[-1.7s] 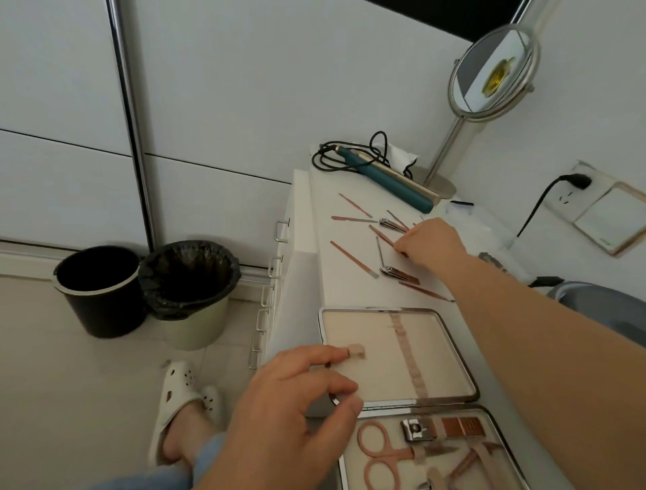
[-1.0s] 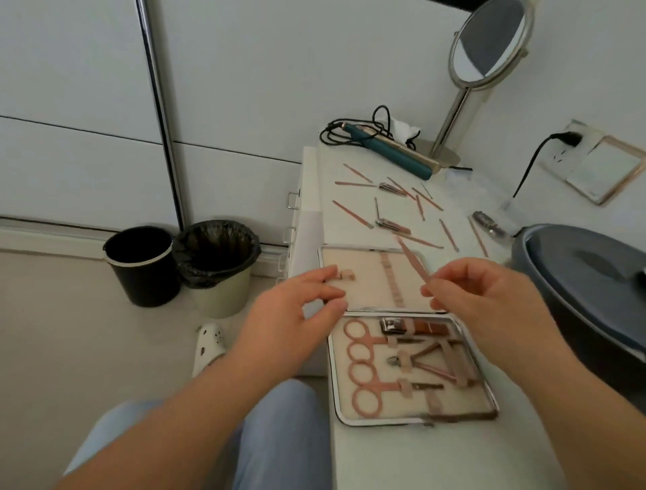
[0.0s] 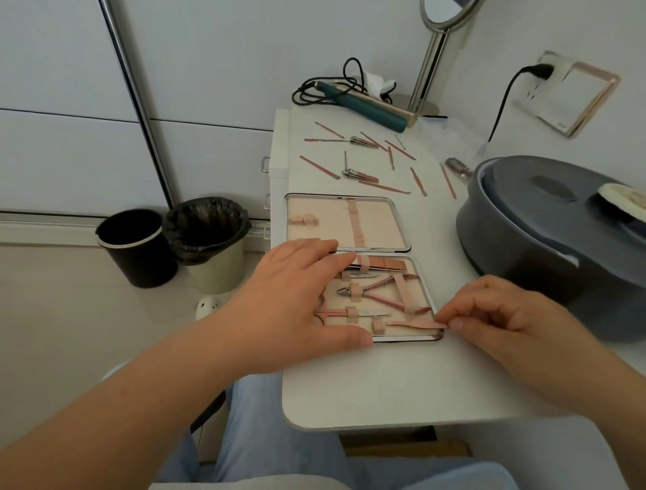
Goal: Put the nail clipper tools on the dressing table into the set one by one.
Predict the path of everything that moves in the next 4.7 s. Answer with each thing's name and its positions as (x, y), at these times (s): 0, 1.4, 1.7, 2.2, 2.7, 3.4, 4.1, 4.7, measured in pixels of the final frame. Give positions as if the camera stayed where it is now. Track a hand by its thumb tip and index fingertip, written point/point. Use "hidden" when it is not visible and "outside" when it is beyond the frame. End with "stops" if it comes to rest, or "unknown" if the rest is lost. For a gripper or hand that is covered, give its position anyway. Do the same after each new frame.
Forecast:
rose-gold tweezers: (416, 324) (386, 324) (384, 326) (390, 327) stops
pink-handled metal nail file: (324, 140) (324, 140) (324, 140) (324, 140) (324, 140) (324, 140) (324, 140) (311, 152)
left hand: (376, 338)/(361, 240) (386, 320)/(366, 237) (371, 308)/(366, 238) (361, 304)/(362, 234) (305, 255)/(310, 217) (298, 240)/(302, 224) (302, 240)/(299, 217) (295, 235)/(293, 213)
right hand: (440, 319)/(431, 330) (388, 321)/(381, 326) (390, 320)/(382, 326) (397, 321)/(397, 334) (384, 280)/(381, 284) (343, 159)/(339, 156) (327, 138)/(320, 129) (311, 143)/(314, 147)

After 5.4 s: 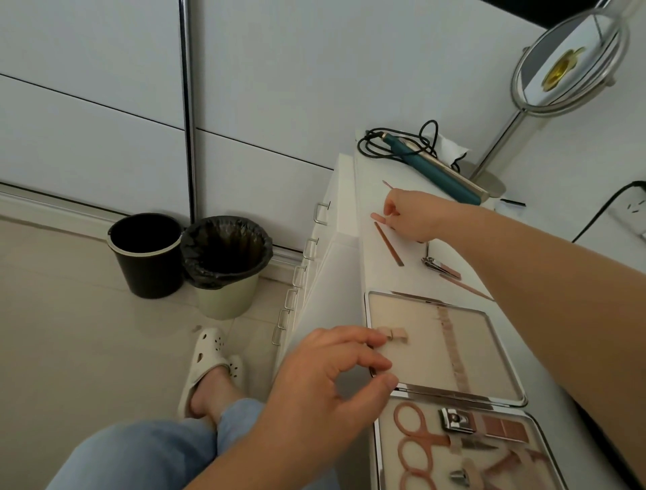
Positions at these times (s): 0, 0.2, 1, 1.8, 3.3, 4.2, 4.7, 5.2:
pink-handled metal nail file: (383, 219) (381, 209) (410, 370) (437, 368) (421, 377) (430, 370) (436, 373) (455, 396)
open manicure set case: (451, 399) (451, 399) (451, 399) (451, 399) (445, 396) (426, 380) (433, 384) (454, 396)
left hand: (403, 378)/(399, 343) (404, 379)/(399, 342) (407, 381)/(422, 389) (424, 359)/(432, 353) (411, 371)/(427, 314) (430, 369)/(389, 265) (419, 368)/(379, 264) (433, 388)/(429, 339)
right hand: (376, 212)/(387, 214) (385, 204)/(381, 205) (417, 402)/(415, 396) (517, 383)/(519, 388) (501, 387)/(508, 385) (494, 385)/(502, 387) (489, 388)/(498, 389) (492, 359)/(495, 361)

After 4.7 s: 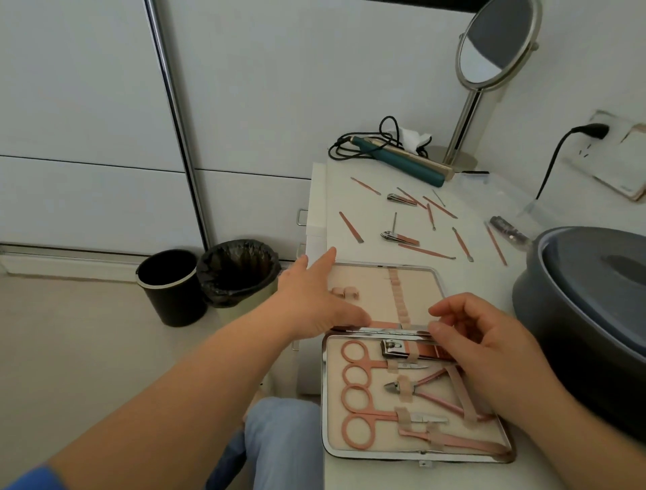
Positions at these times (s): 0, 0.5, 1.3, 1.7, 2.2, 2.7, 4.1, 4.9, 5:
pink-handled metal nail file: (396, 325) (401, 350) stops
rose-gold flat-blade nail tool: (351, 227) (351, 227) (337, 224) (354, 222) (394, 355) (407, 351) (447, 353) (422, 350) (421, 350)
open manicure set case: (391, 332) (395, 332) (387, 334) (391, 337) (386, 367) stops
left hand: (369, 317)/(332, 241) (367, 324)/(366, 288) (348, 325)/(357, 306) (345, 330)/(361, 316) (367, 362)/(363, 308) (376, 337)/(368, 358) (380, 341)/(399, 332) (385, 349)/(407, 325) (386, 349)/(407, 326)
right hand: (424, 321)/(425, 317) (417, 294)/(417, 294) (362, 223)/(362, 228) (371, 233)/(367, 239) (424, 359)/(425, 348) (475, 346)/(450, 354) (478, 346)/(495, 383) (434, 341)/(438, 351) (432, 342)/(435, 350)

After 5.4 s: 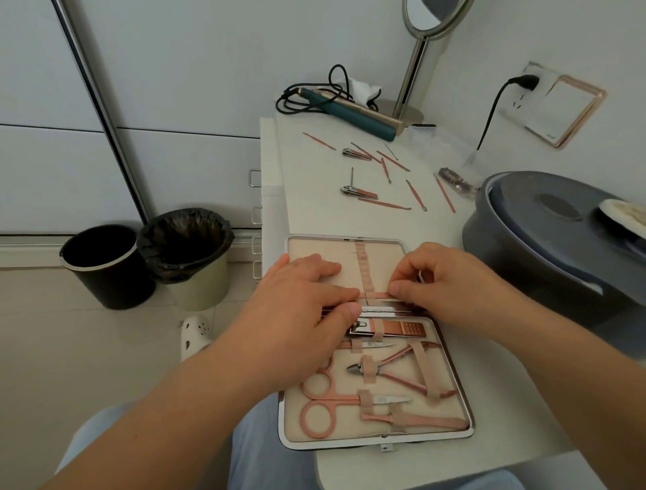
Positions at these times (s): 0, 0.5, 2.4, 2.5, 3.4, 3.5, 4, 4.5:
rose-gold slant-blade nail tool: (394, 161) (394, 161) hidden (393, 160) (349, 246) (352, 274) (363, 290) (398, 271)
left hand: (362, 293)/(375, 273) (353, 289)/(369, 274) (300, 258)/(306, 252) (295, 256)/(306, 253) (319, 241)/(324, 236) (340, 252)/(336, 271) (330, 264)/(334, 295) (374, 303)/(375, 293)

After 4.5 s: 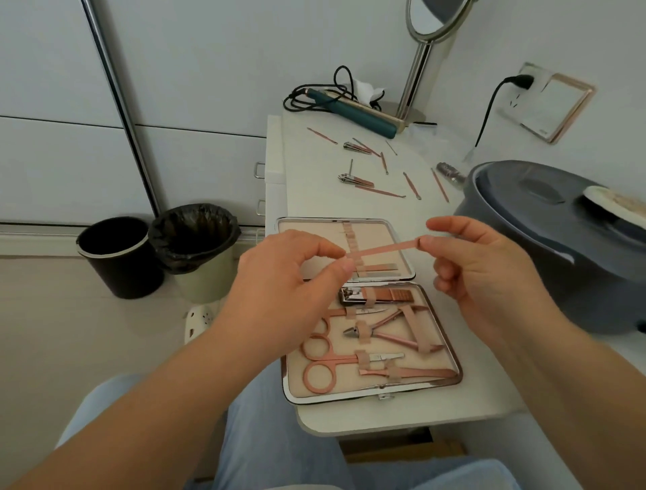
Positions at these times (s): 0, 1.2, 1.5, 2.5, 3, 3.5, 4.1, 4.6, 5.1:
rose-gold slant-blade nail tool: (387, 249) (389, 258) (379, 259) (361, 258) (357, 257) (360, 264) (350, 265) stops
rose-gold curved-tip nail pick: (381, 191) (381, 191) (381, 191) (381, 191) (381, 191) (381, 191) (381, 191) (362, 207) (362, 194)
open manicure set case: (350, 282) (349, 285) (349, 282) (347, 282) (345, 282) (349, 287) (318, 301) (336, 297) (341, 292)
left hand: (353, 259)/(357, 255) (338, 265)/(343, 252) (358, 278)/(366, 239) (361, 285)/(355, 243) (356, 285)/(354, 245) (348, 288)/(352, 252) (310, 280)/(306, 285) (319, 266)/(322, 270) (312, 248)/(326, 245)
right hand: (414, 242)/(420, 224) (417, 256)/(413, 247) (396, 258)/(401, 251) (363, 254)/(367, 258) (364, 255)/(366, 260) (369, 266)/(371, 268) (361, 199)/(361, 193) (377, 205)/(374, 206) (377, 196)/(373, 197)

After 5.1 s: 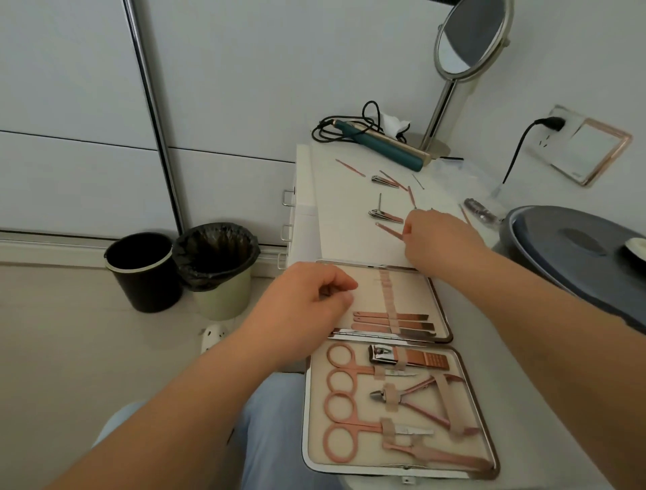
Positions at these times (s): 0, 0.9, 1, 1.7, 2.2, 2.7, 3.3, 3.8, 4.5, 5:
rose-gold curved-tip nail pick: (394, 232) (414, 284) (417, 286) (426, 310) (423, 311) (405, 309) (400, 309) (397, 308) (388, 307) (388, 307)
open manicure set case: (382, 340) (382, 340) (382, 340) (385, 340) (384, 340) (384, 341) (382, 338) (382, 338) (376, 337) (369, 333)
left hand: (352, 292)/(366, 289) (375, 267)/(380, 292) (378, 270)/(381, 296) (370, 291)/(376, 289) (347, 306)/(374, 295) (365, 312)/(391, 297) (367, 308)/(385, 297) (363, 306)/(380, 289) (329, 290)/(347, 283) (327, 289)/(340, 282)
right hand: (411, 236)/(406, 236) (430, 282)/(417, 290) (433, 282)/(418, 292) (448, 302)/(452, 303) (440, 307)/(447, 304) (409, 301)/(420, 306) (416, 296)/(424, 304) (418, 294)/(419, 300) (388, 225)/(386, 215) (399, 187)/(396, 190)

